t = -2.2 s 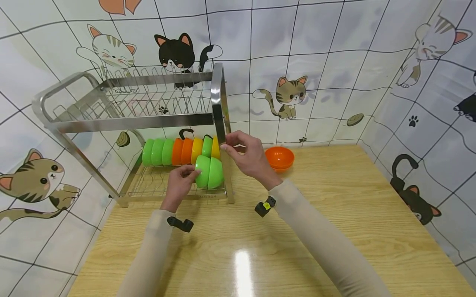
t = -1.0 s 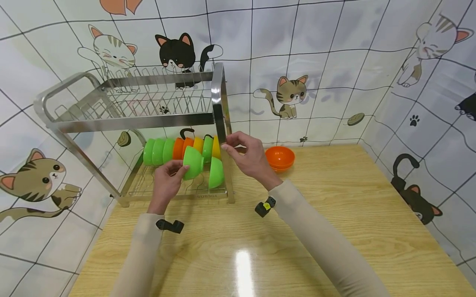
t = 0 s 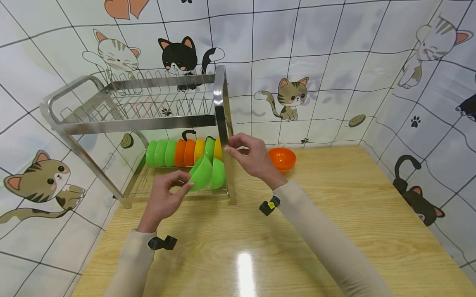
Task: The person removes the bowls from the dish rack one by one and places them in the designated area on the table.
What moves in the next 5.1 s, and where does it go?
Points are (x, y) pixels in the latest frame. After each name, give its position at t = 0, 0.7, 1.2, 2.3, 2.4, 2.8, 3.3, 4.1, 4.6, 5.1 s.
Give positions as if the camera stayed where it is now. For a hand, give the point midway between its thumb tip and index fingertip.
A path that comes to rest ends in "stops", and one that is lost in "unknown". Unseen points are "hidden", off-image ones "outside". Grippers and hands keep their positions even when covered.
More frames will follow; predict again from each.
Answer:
green plastic bowl: (201, 173) (213, 186) (230, 189) (254, 194) (255, 194) (255, 192) (265, 182) (303, 150) (316, 148) (318, 151)
left hand: (196, 183) (208, 199) (224, 204) (247, 210) (248, 210) (249, 207) (242, 188) (228, 161) stops
right hand: (229, 147) (233, 150) (251, 162) (272, 210) (273, 210) (274, 206) (283, 197) (317, 165) (327, 160) (328, 162)

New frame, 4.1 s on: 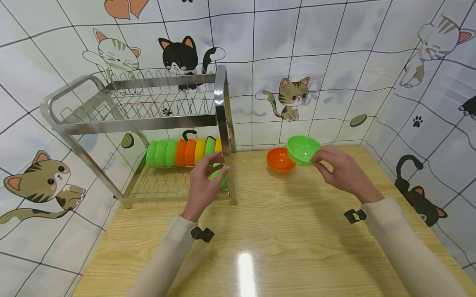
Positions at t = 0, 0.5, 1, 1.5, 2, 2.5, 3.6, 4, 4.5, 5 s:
green plastic bowl: (304, 150) (317, 148) (319, 151) (317, 157) (317, 160) stops
right hand: (318, 165) (328, 160) (329, 162) (324, 167) (324, 171) (325, 171) (318, 157) (302, 153) (275, 156) (250, 153)

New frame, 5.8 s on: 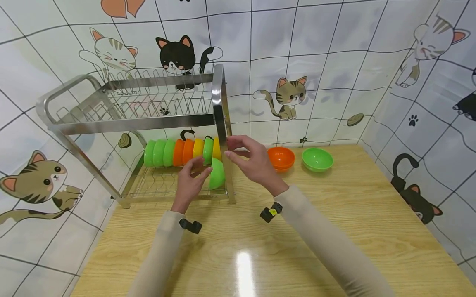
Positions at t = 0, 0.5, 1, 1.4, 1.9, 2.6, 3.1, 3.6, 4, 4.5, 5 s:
green plastic bowl: (217, 174) (217, 174) (216, 174) (215, 174) (214, 170) (207, 166) (201, 169) (203, 178) (208, 182) (218, 184) (233, 186)
left hand: (210, 163) (217, 171) (217, 173) (216, 173) (212, 170) (203, 167) (197, 172) (199, 182) (204, 189) (215, 197) (226, 202)
right hand: (228, 147) (228, 147) (229, 147) (229, 147) (229, 148) (229, 149) (229, 149) (229, 149) (239, 146) (257, 154) (266, 168)

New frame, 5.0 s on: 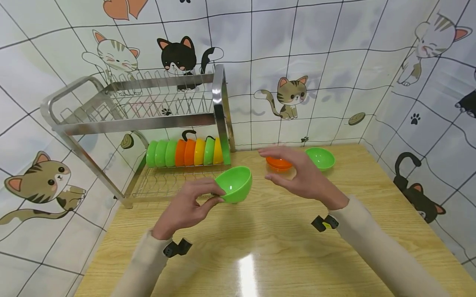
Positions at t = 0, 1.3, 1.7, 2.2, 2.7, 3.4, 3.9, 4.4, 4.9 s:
green plastic bowl: (234, 184) (255, 188) (260, 182) (281, 159) (299, 146) (313, 140) (317, 145) (318, 152) (317, 155)
left hand: (227, 202) (248, 207) (251, 199) (229, 165) (225, 154) stops
right hand: (267, 167) (272, 207) (276, 200) (294, 179) (309, 163) (322, 155) (325, 157) (326, 163) (325, 167)

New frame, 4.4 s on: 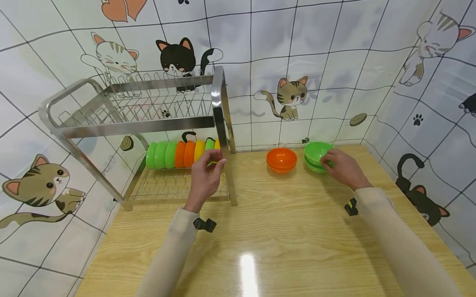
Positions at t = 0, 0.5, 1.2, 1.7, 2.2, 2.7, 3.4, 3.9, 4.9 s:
left hand: (228, 157) (228, 158) (228, 158) (228, 159) (228, 159) (227, 159) (227, 159) (214, 158) (161, 139)
right hand: (327, 165) (326, 168) (325, 170) (324, 168) (320, 160) (308, 156) (273, 158) (248, 152) (229, 151)

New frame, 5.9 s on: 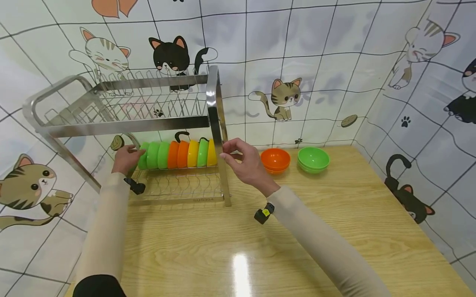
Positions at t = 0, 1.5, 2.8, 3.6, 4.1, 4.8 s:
green plastic bowl: (143, 155) (143, 152) (142, 145) (150, 144) (159, 147) (169, 161)
left hand: (142, 146) (141, 150) (137, 145) (150, 148) (158, 157) (168, 177)

